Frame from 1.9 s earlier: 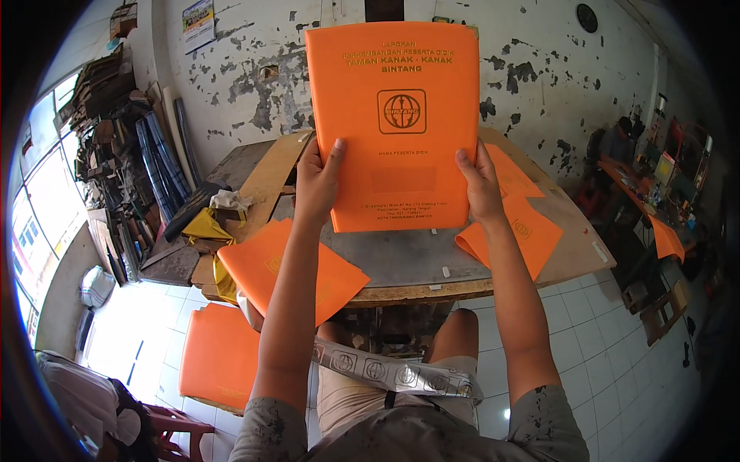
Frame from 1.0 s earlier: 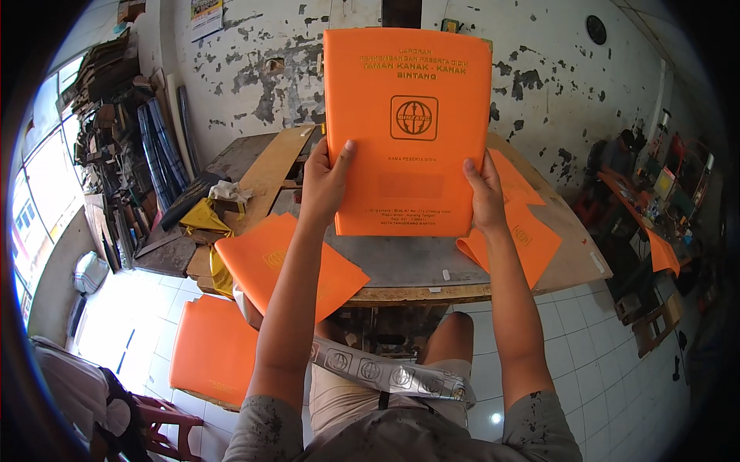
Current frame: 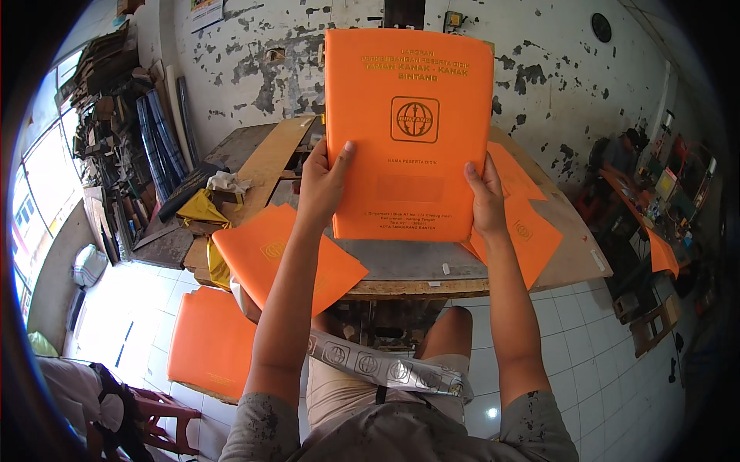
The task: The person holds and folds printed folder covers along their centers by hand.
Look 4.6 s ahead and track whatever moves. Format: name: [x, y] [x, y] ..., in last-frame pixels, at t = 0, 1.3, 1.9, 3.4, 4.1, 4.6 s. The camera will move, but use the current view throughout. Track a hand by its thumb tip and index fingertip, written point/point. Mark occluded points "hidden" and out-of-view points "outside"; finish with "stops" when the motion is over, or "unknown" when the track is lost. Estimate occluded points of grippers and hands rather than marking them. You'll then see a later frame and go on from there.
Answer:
orange folder with gold title and logo: [408, 137] [274, 192] [246, 155] [264, 163] stops
orange folder cover with globe logo: [525, 237] [525, 237] [525, 237] [510, 253] [464, 286] [407, 293]
left hand: [351, 141]/[354, 142] [211, 213]/[221, 215] [224, 144]/[227, 153] [476, 252]/[467, 228] [415, 322]/[403, 288] [363, 317]/[356, 298]

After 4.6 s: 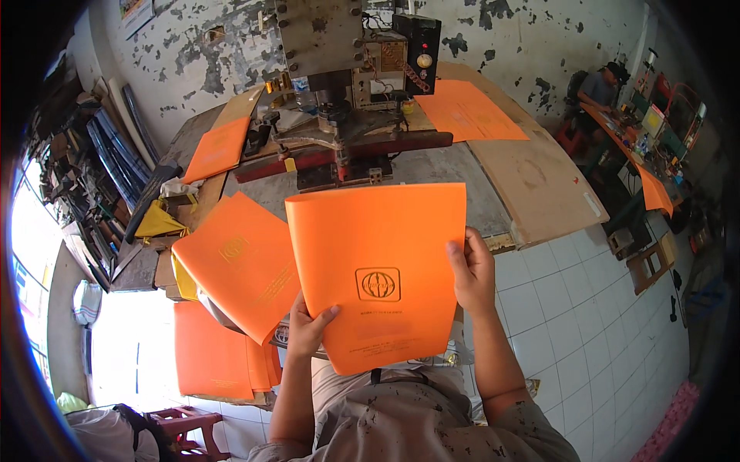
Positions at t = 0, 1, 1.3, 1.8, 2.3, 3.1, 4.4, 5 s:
orange folder cover with globe logo: [378, 275] [375, 275] [389, 261] [403, 256] [395, 201] [377, 31] [374, 42] [379, 49]
left hand: [336, 307]/[325, 285] [333, 308]/[324, 288] [331, 283]/[332, 271] [335, 259]/[342, 248] [319, 233]/[311, 214] [264, 33]/[261, 27] [266, 59]/[263, 46] [270, 64]/[265, 52]
right hand: [447, 244]/[444, 234] [444, 219]/[439, 227] [457, 194]/[453, 206] [459, 176]/[454, 187] [495, 134]/[485, 142] outside outside outside

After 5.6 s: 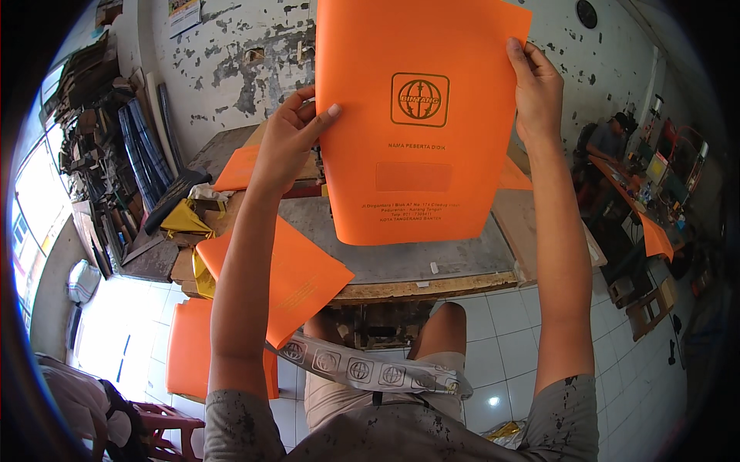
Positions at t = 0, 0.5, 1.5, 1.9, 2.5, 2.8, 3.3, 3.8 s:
orange folder cover with globe logo: [419, 107] [415, 114] [422, 148] [423, 153] [419, 158] [417, 163] [418, 168] [418, 173]
left hand: [339, 105]/[329, 92] [334, 112]/[330, 98] [330, 93]/[343, 93] [332, 97]/[346, 98] [329, 103]/[344, 106] [329, 108]/[343, 114] [333, 117]/[345, 122] [334, 124]/[348, 125]
right hand: [513, 42]/[500, 41] [514, 49]/[501, 46] [535, 81]/[518, 77] [537, 84]/[520, 80] [527, 88]/[511, 82] [522, 91]/[507, 87] [517, 96]/[502, 93] [515, 100]/[499, 98]

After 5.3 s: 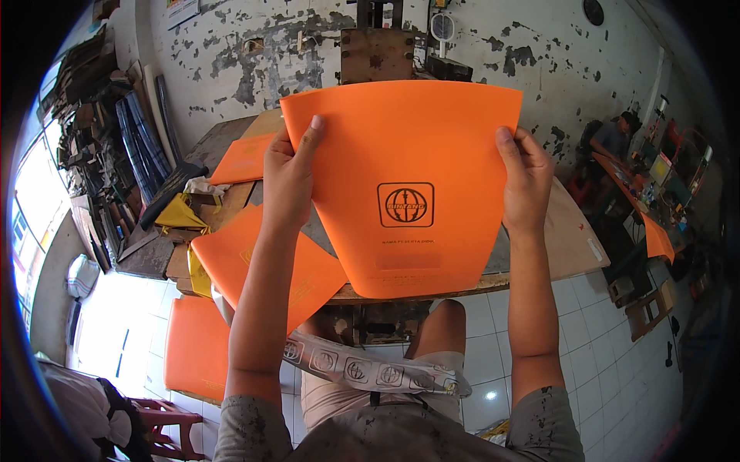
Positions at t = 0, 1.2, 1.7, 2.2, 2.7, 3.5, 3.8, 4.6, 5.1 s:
orange folder cover with globe logo: [405, 194] [402, 200] [408, 205] [423, 198] [420, 213] [500, 360] [492, 365] [518, 244] [519, 244]
silver and gold stamping foil strip: [358, 371] [358, 371] [358, 371] [358, 371] [358, 371] [353, 384] [318, 402] [325, 374] [327, 362]
left hand: [315, 116]/[328, 119] [313, 124]/[324, 127] [326, 121]/[334, 126] [348, 196]/[355, 183] [367, 250]/[367, 241] [348, 370]/[340, 363] [307, 391]/[299, 389] [307, 373]/[303, 370] [325, 365]/[320, 361]
right hand: [504, 130]/[490, 131] [501, 142]/[488, 146] [509, 148]/[495, 150] [523, 132]/[507, 130] [507, 145]/[492, 150] [584, 345]/[578, 332] [572, 348]/[565, 338] [550, 209]/[557, 205] [364, 368]/[365, 355]

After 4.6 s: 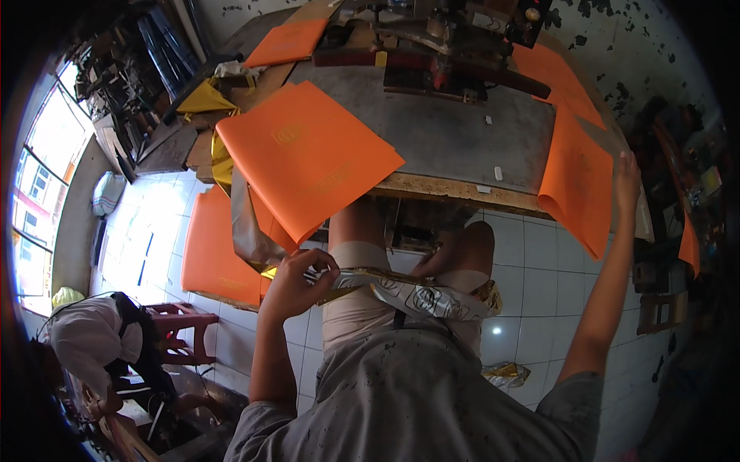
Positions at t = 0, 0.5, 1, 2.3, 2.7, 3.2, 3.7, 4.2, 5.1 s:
silver and gold stamping foil strip: [353, 278] [357, 264] [320, 268] [342, 258] [333, 258] [323, 259] [318, 258] [301, 245] [300, 250]
left hand: [332, 275]/[328, 271] [355, 268]/[350, 263] [388, 280]/[383, 272] [389, 295]/[387, 288] [387, 297]/[382, 292] [379, 296]/[375, 290] [375, 299]/[372, 291] [358, 303]/[356, 300] [466, 293]/[470, 289]
right hand: [619, 154]/[624, 154] [399, 276]/[402, 262] [407, 279]/[407, 265] [400, 300]/[408, 296] [398, 298]/[406, 293] [397, 292]/[402, 286] [393, 295]/[399, 291] [427, 268]/[427, 274] [612, 246]/[605, 241]

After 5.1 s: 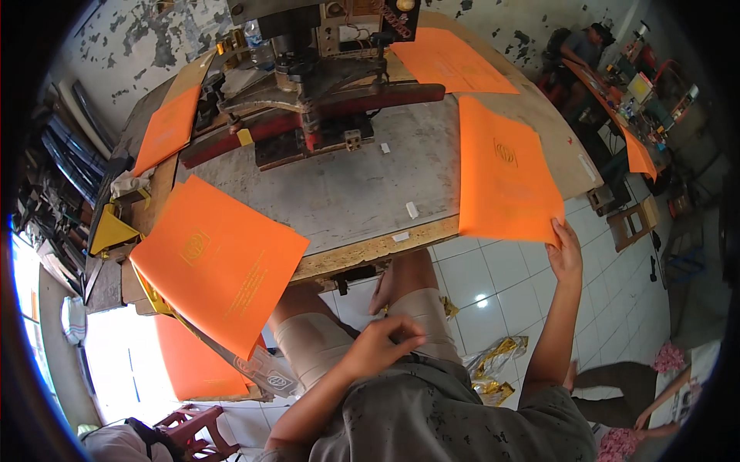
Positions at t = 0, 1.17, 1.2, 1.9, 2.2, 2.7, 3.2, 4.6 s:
orange folder cover with globe logo: [506, 174] [349, 242] [346, 241] [350, 231] [339, 192] [319, 32] outside outside
left hand: [421, 340]/[423, 331] [292, 277]/[288, 258] [289, 277]/[285, 257] [290, 264]/[280, 243] [241, 242]/[242, 216] [128, 80]/[136, 52] [168, 59]/outside [168, 55]/outside
right hand: [560, 219]/[550, 213] [488, 176]/[475, 162] [486, 173]/[472, 164] [492, 159]/[473, 163] [497, 81]/[473, 86] unknown

